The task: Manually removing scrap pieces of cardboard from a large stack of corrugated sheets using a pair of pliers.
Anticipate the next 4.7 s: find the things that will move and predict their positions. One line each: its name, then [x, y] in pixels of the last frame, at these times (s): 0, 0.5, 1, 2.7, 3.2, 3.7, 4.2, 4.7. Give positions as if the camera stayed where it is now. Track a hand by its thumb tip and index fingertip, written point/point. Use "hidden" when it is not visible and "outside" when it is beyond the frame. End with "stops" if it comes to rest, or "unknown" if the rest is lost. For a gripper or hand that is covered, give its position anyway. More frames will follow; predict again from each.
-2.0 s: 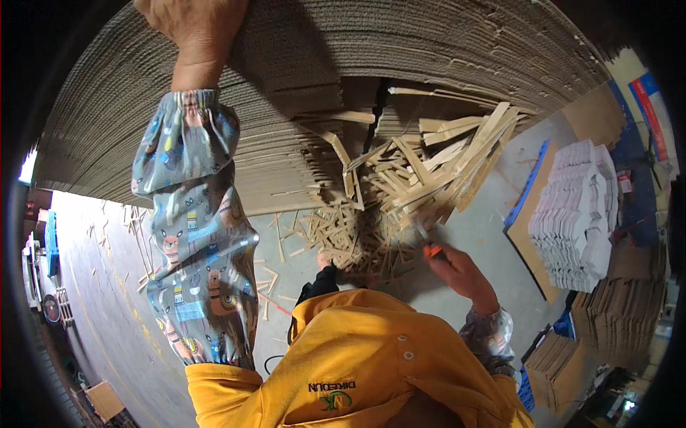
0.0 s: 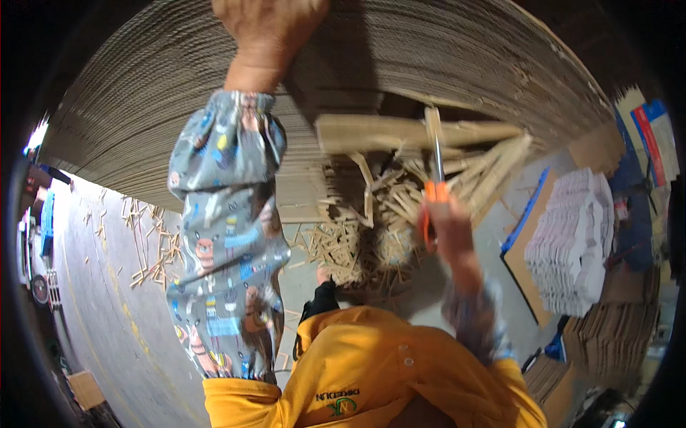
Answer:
orange-handled needle-nose pliers: [436, 189] [457, 247] [446, 152] [423, 218] [446, 208] [436, 142] [395, 244] [460, 161]
long T-shaped cardboard scrap: [429, 133] [436, 226] hidden hidden hidden hidden hidden hidden
right hand: [435, 207]/[433, 210] [460, 256]/[445, 254] [453, 158]/[443, 164] [431, 205]/[425, 211] [444, 227]/[431, 227] [434, 158]/[423, 157] [393, 256]/[395, 255] [456, 176]/[443, 180]

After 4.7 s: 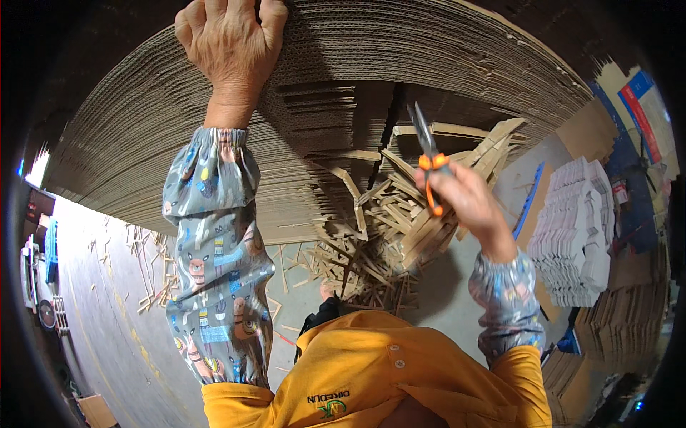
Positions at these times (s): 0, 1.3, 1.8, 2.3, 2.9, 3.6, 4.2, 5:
orange-handled needle-nose pliers: [433, 160] [437, 154] [391, 271] [464, 138] [470, 195] [492, 188] [429, 121] [439, 110]
right hand: [430, 175]/[419, 182] [437, 176]/[423, 173] [396, 281]/[397, 284] [464, 147]/[451, 148] [474, 207]/[457, 205] [488, 195]/[475, 195] [425, 134]/[416, 146] [436, 127]/[428, 133]

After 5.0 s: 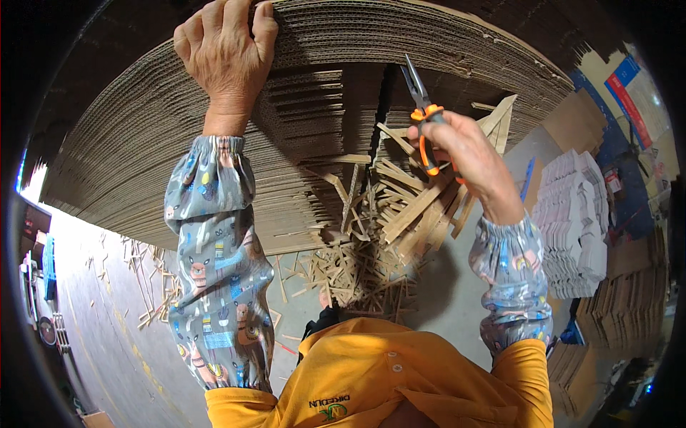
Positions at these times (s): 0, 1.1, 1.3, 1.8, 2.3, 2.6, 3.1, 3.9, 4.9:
orange-handled needle-nose pliers: [427, 113] [458, 176] [433, 113] [389, 271] [441, 105] [438, 157] [431, 183] [442, 105] [449, 88]
T-shaped cardboard scrap: hidden hidden hidden hidden hidden [422, 86] [374, 142] hidden hidden
left hand: [263, 4]/outside [270, 8]/outside [272, 6]/[250, 2] [261, 1]/outside [276, 6]/outside [270, 7]/outside [268, 8]/[248, 2] outside [280, 11]/[253, 3]
right hand: [424, 130]/[416, 136] [469, 196]/[438, 190] [437, 126]/[422, 124] [395, 284]/[391, 284] [442, 120]/[428, 120] [429, 174]/[427, 183] [433, 210]/[416, 202] [434, 118]/[422, 124] [453, 101]/[434, 101]

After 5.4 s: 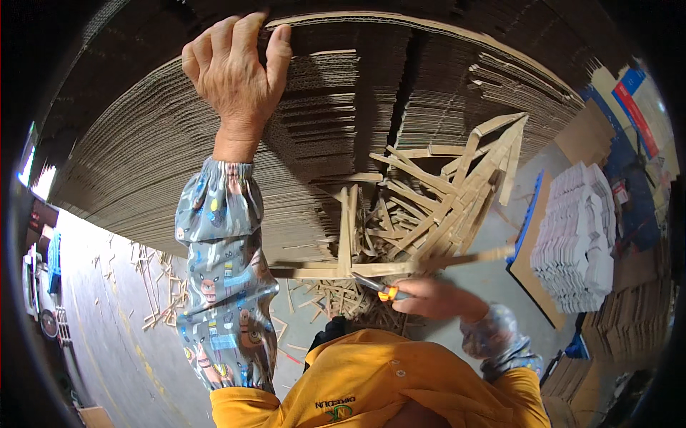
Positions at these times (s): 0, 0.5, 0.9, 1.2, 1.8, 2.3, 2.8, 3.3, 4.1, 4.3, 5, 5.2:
orange-handled needle-nose pliers: [387, 291] [448, 100] [415, 253] [497, 147] [485, 228] [504, 130] [513, 169] [530, 199] [444, 293] [441, 293] [448, 277] [450, 274]
L-shaped cardboard scrap: [375, 16] [379, 24] [382, 102] [382, 102] [382, 102] [382, 102] [382, 102] [382, 102] [299, 184] [304, 229] hidden hidden
left hand: [290, 28]/[263, 16] [283, 35]/[260, 22] [278, 28]/[257, 18] [284, 32]/[264, 20] [275, 34]/[259, 21] [266, 35]/[249, 23] [261, 34]/[245, 18] [276, 26]/[261, 11] [347, 188]/[346, 183] [353, 236]/[356, 223] [586, 375]/[604, 363] [584, 405]/[590, 398]
right hand: [396, 302]/[394, 302] [449, 116]/[435, 130] [421, 263]/[410, 260] [496, 156]/[483, 159] [490, 233]/[477, 228] [502, 143]/[489, 158] [514, 184]/[494, 186] [525, 204]/[516, 214] [446, 300]/[440, 305] [445, 306]/[438, 311] [461, 294]/[454, 298] [533, 315]/[528, 317]

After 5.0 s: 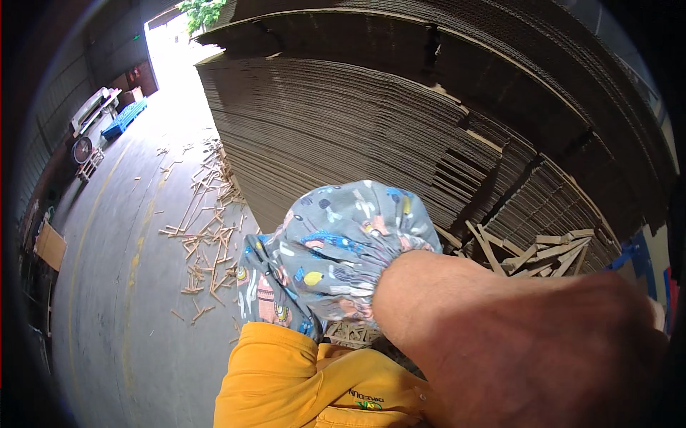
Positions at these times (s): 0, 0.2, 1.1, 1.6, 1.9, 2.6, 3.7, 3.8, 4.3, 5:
orange-handled needle-nose pliers: [456, 362] [455, 363] [418, 279] [426, 190] [424, 172] [432, 178] [437, 176] [431, 186] [360, 242] [337, 269]
left hand: [578, 344]/[590, 333] [575, 381]/[581, 368] [361, 73]/[355, 57] [367, 75]/[361, 59] [365, 73]/[361, 62] [377, 61]/[363, 62] [364, 55]/[350, 59] stops
right hand: [465, 370]/[457, 371] outside [412, 287]/[404, 287] [419, 195]/[415, 195] [419, 177]/[408, 191] [425, 183]/[419, 192] [433, 181]/[422, 192] [427, 191]/[412, 199] [361, 248]/[358, 247] [330, 274]/[327, 282]

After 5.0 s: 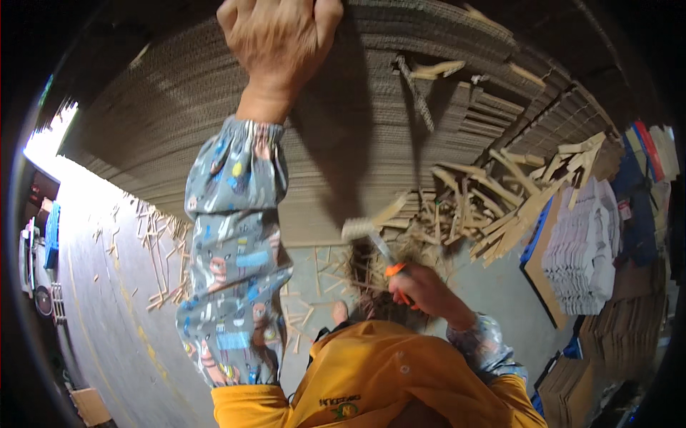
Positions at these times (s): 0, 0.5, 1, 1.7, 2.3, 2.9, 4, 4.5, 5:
orange-handled needle-nose pliers: [394, 269] [409, 120] [374, 272] [374, 264] [433, 186] [424, 101] [393, 218] [400, 268] [436, 145]
bent cardboard strip: [414, 92] [414, 92] [339, 261] hidden hidden hidden hidden hidden hidden
T-shaped cardboard scraps: hidden hidden hidden hidden hidden hidden [369, 156] [346, 254] hidden
left hand: outside outside outside outside outside outside outside/[301, 8] outside outside
right hand: [394, 281]/[391, 287] [407, 136]/[397, 150] [379, 282]/[377, 278] [379, 277]/[382, 275] [429, 194]/[419, 212] [424, 119]/[412, 122] [391, 230]/[382, 236] [416, 290]/[402, 275] [451, 157]/[429, 168]

